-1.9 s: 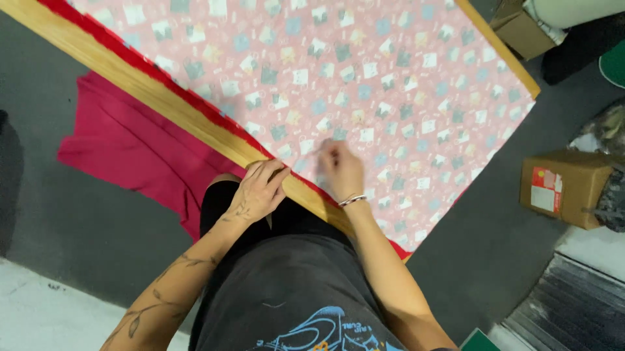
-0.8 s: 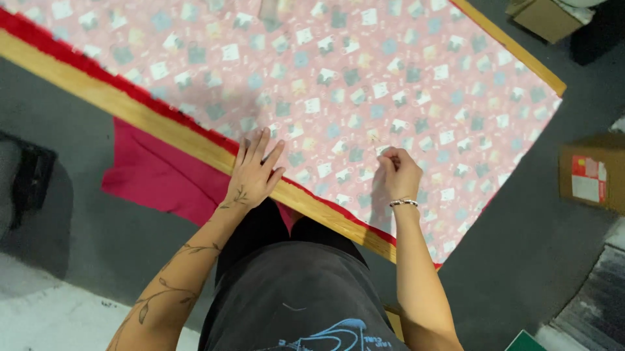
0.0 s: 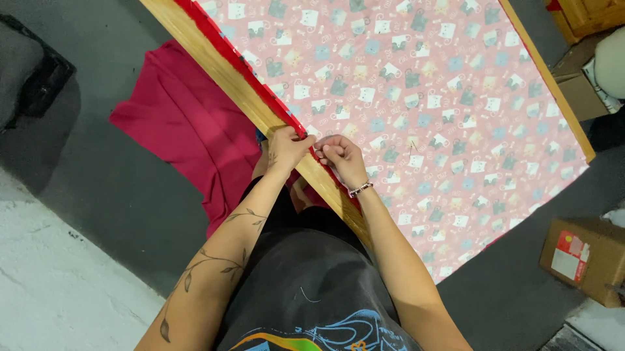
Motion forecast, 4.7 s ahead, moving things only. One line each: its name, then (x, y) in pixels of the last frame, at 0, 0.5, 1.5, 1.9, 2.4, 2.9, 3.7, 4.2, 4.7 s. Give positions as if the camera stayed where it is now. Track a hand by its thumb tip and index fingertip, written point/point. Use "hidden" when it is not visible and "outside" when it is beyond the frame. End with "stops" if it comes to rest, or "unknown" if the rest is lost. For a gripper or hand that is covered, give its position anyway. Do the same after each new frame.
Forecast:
pink patterned fabric with red backing: (376, 88) (383, 94) (386, 97) (384, 90) (367, 68) (356, 52) (345, 42) (344, 44) (345, 36)
left hand: (314, 139)/(307, 139) (310, 138)/(301, 134) (309, 133)/(301, 137) (305, 103)/(293, 107) (284, 103)/(276, 98) (275, 90)/(272, 95) (271, 87)/(264, 83) (265, 76)/(263, 89) (248, 42)/(236, 55)
right hand: (325, 146)/(323, 143) (317, 154)/(318, 149) (313, 148)/(332, 147) (401, 140)/(414, 136) (403, 142)/(407, 140) (309, 105)/(313, 102) (273, 101)/(275, 97) (274, 99)/(295, 102) (383, 125)/(399, 123)

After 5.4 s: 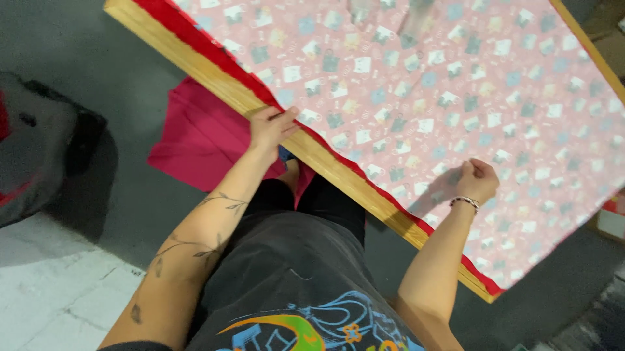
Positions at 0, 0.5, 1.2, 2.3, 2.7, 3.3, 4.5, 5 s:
pink patterned fabric with red backing: (400, 83) (393, 76) (410, 74) (390, 42) outside outside (389, 49) (390, 45)
left hand: (296, 109)/(286, 109) (293, 109)/(286, 110) (289, 105)/(283, 107) outside outside outside outside outside
right hand: (468, 164)/(473, 162) (474, 162)/(482, 169) (408, 127)/(409, 120) (324, 149)/(333, 141) (334, 142)/(335, 140) (328, 132)/(337, 128) (524, 74)/(518, 67) (535, 101)/(530, 95)

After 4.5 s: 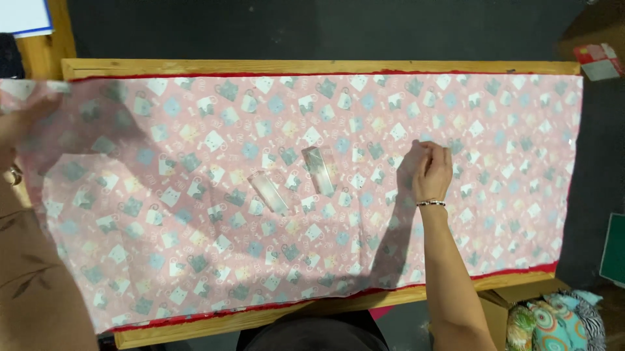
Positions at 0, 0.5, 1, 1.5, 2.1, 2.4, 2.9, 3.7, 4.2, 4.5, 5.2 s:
pink patterned fabric with red backing: (317, 190) (318, 187) (319, 185) (319, 181) (303, 179) (279, 187) (265, 190) (254, 184) (251, 189) (244, 191) (255, 194)
left hand: (64, 91)/(67, 84) (47, 139)/(52, 127) (25, 115)/(7, 104) (47, 118)/(19, 109) (26, 96)/(11, 90) (43, 103)/(15, 109) (47, 102)/(25, 100) (11, 99)/(10, 98) (5, 97)/(5, 105) outside (11, 97)/outside
right hand: (431, 153)/(422, 145) (456, 152)/(448, 145) (456, 151)/(450, 146) (439, 138)/(430, 135) (193, 146)/(188, 139) (131, 149)/(135, 142) (2, 95)/outside outside outside outside outside

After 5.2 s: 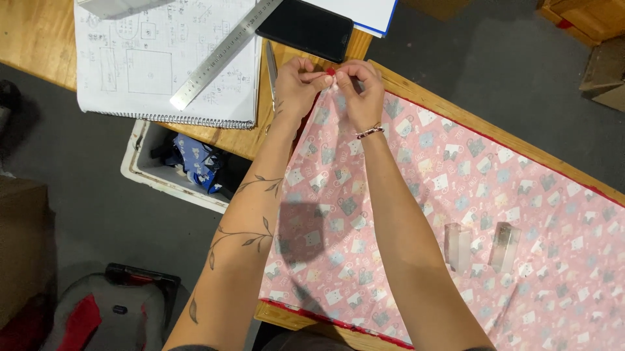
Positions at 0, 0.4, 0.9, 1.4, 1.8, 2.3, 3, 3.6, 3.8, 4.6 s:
pink patterned fabric with red backing: (459, 244) (462, 245) (462, 244) (460, 247) (461, 241) (460, 236) (449, 232) (462, 237) stops
shiny metal bar weight: (504, 247) (504, 247) (504, 247) (504, 247) (504, 247) (504, 247) (509, 249) (500, 242) (506, 252) (470, 202)
shiny metal bar weight: (457, 247) (457, 247) (457, 247) (457, 247) (457, 247) (457, 247) (457, 247) hidden hidden (465, 264)
left hand: (335, 78)/(314, 72) (322, 79)/(323, 71) (290, 159)/(284, 186) (286, 175)/(294, 173) (271, 164)/(269, 156) (287, 163)/(275, 159) (286, 169)/(272, 169) (490, 278)/(521, 272) (495, 254)/(525, 255) (473, 273)/(482, 272)
right hand: (337, 70)/(337, 74) (334, 77)/(338, 76) (337, 69)/(338, 61) (358, 65)/(351, 60) (317, 73)/(331, 51) (279, 150)/(294, 108) (505, 280)/(501, 270) (498, 259)/(520, 256) (505, 274)/(527, 269) (465, 268)/(470, 258)

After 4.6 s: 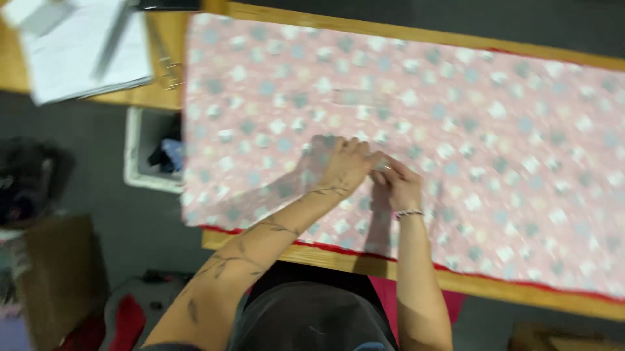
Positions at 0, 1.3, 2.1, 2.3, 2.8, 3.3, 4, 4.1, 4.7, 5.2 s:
pink patterned fabric with red backing: (400, 156) (400, 156) (388, 132) (390, 135) (388, 128) (390, 131) (399, 131) (398, 129) (378, 126) (373, 124)
shiny metal bar weight: (377, 163) (364, 143) stops
left hand: (370, 162)/(377, 158) (181, 131)/(165, 132) (184, 127)/(185, 124) (187, 125)/(187, 123) (184, 124)/(184, 123) (188, 129)/(188, 122) (192, 128)/(193, 122) (192, 129)/(192, 122) (190, 195)/(197, 196) (185, 205)/(188, 198)
right hand: (380, 168)/(385, 158) (409, 161)/(413, 163) (249, 144)/(253, 138) (188, 124)/(191, 117) (178, 116)/(179, 110) (178, 119)/(178, 117) (185, 122)/(187, 118) (184, 120)/(180, 118) (185, 234)/(171, 207) (196, 234)/(179, 230)

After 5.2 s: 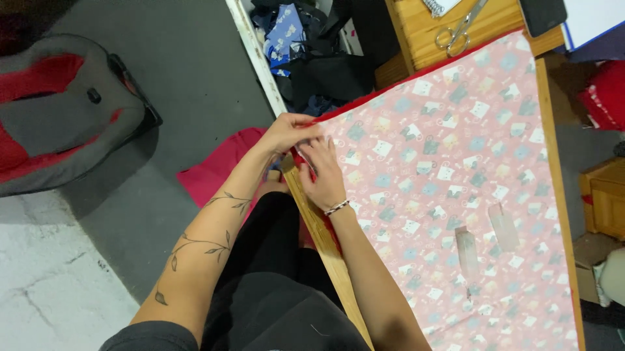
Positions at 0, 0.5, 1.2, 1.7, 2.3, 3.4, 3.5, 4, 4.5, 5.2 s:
pink patterned fabric with red backing: (459, 229) (445, 225) (441, 229) (440, 233) (448, 250) (462, 245) (462, 241) (464, 242) (462, 241) (465, 246)
right hand: (302, 163)/(298, 145) (374, 129)/(358, 78) (345, 121)/(335, 121) (340, 118)/(331, 118) (383, 150)/(390, 142) (450, 278)/(453, 272) (413, 222)/(413, 215) (338, 124)/(333, 125) (331, 118)/(337, 108) (326, 119)/(340, 112)

